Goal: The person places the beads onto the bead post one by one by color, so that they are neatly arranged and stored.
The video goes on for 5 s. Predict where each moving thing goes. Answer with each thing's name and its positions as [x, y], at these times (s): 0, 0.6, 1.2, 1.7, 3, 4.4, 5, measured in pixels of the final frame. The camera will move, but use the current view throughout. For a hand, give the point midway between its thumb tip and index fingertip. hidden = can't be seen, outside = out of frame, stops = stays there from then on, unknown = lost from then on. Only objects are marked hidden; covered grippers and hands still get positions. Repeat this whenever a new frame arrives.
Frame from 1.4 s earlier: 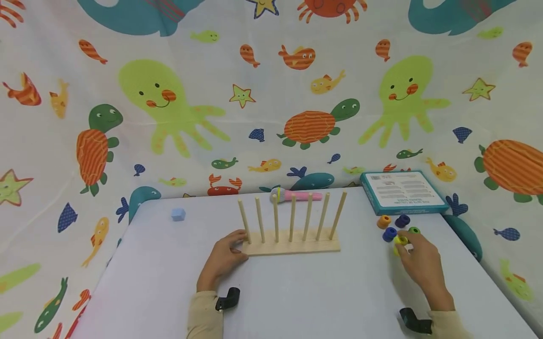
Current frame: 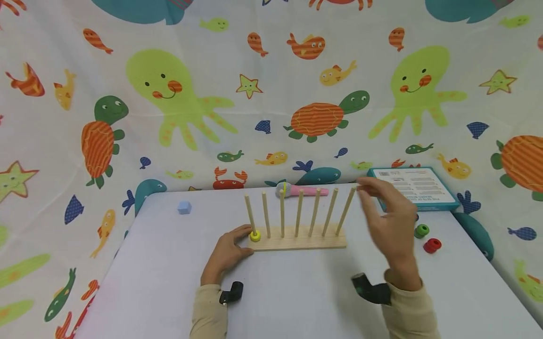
yellow bead: [407, 245] [406, 243] [354, 192] [247, 189] [255, 228] stops
blue bead: [399, 227] [399, 227] [399, 227] [399, 227] [397, 224] [264, 186] [270, 231]
right hand: [354, 185] [404, 240] [346, 193] [238, 191] [394, 222] [256, 185] [367, 185]

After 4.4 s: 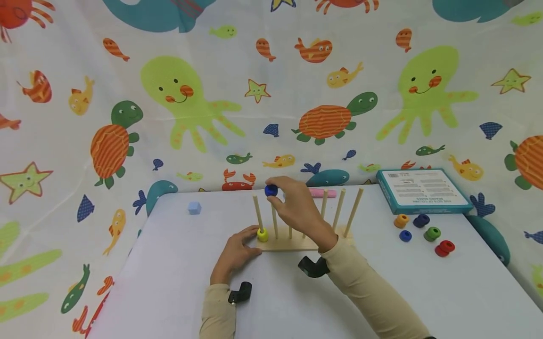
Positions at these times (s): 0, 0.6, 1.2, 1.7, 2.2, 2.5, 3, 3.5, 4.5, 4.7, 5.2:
blue bead: [271, 190] [277, 236] stops
blue bead: [406, 235] [405, 235] [405, 234] [406, 222] [314, 181] [283, 188] [271, 193] [276, 231] stops
orange bead: [402, 218] [402, 218] [402, 218] [402, 218] [402, 218] [402, 218] [402, 218] hidden hidden [403, 208] [304, 186]
right hand: [262, 191] [375, 194] [403, 236] [403, 221] [310, 182] [274, 189] [263, 193] [370, 184] [399, 214] [397, 206] [300, 186]

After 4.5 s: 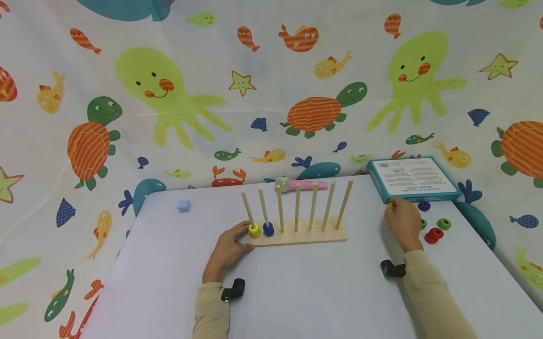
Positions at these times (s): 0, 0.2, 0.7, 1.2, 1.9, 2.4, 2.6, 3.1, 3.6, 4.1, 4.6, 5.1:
orange bead: hidden [394, 198] [293, 181] [278, 189] [282, 230] stops
orange bead: [389, 213] [389, 213] [389, 213] [389, 213] [389, 211] [390, 210] [387, 200] [297, 177] [277, 186] [282, 225] stops
right hand: [390, 205] [387, 197] [288, 181] [270, 189] [389, 202] [386, 212] [382, 199] [292, 178] [268, 189] [360, 182] [437, 229] unknown

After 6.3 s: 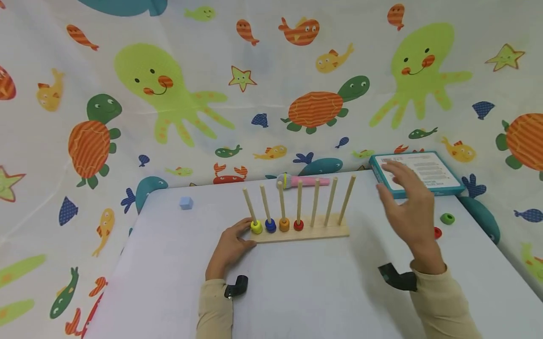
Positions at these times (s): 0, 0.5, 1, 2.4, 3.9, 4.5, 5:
red bead: [437, 233] [437, 229] [420, 219] [298, 221] stops
green bead: [423, 219] [423, 219] [423, 219] [423, 219] [319, 177] [312, 224] [312, 224]
right hand: [377, 176] [430, 225] [414, 216] [421, 184] [310, 179] [396, 166] [451, 212]

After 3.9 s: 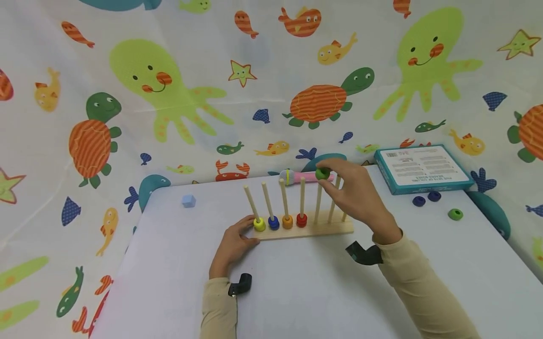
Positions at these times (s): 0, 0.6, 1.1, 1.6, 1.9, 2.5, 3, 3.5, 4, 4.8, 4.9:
green bead: [322, 173] [315, 222] stops
green bead: [456, 214] [456, 214] [456, 213] [443, 193] [373, 163] [321, 174] [316, 217] stops
dark purple bead: [419, 201] [419, 201] [419, 201] [419, 201] hidden hidden hidden [419, 196] [423, 189] [335, 168] [338, 168]
right hand: [313, 176] [402, 162] [459, 208] [438, 190] [366, 163] [313, 176] [398, 155] [415, 197] [412, 185] [325, 170] [327, 169]

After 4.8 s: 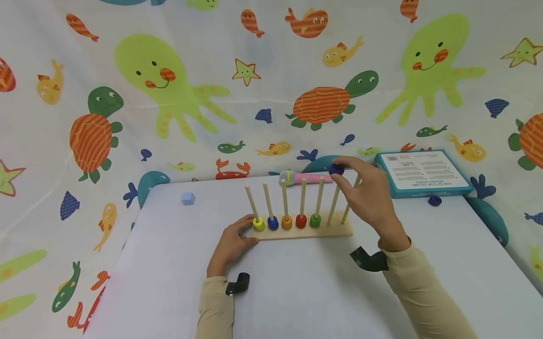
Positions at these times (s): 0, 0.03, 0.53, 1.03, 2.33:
dark purple bead: [337, 169] [339, 170] [329, 221] stops
right hand: [328, 172] [330, 171] [368, 169] [451, 201] unknown

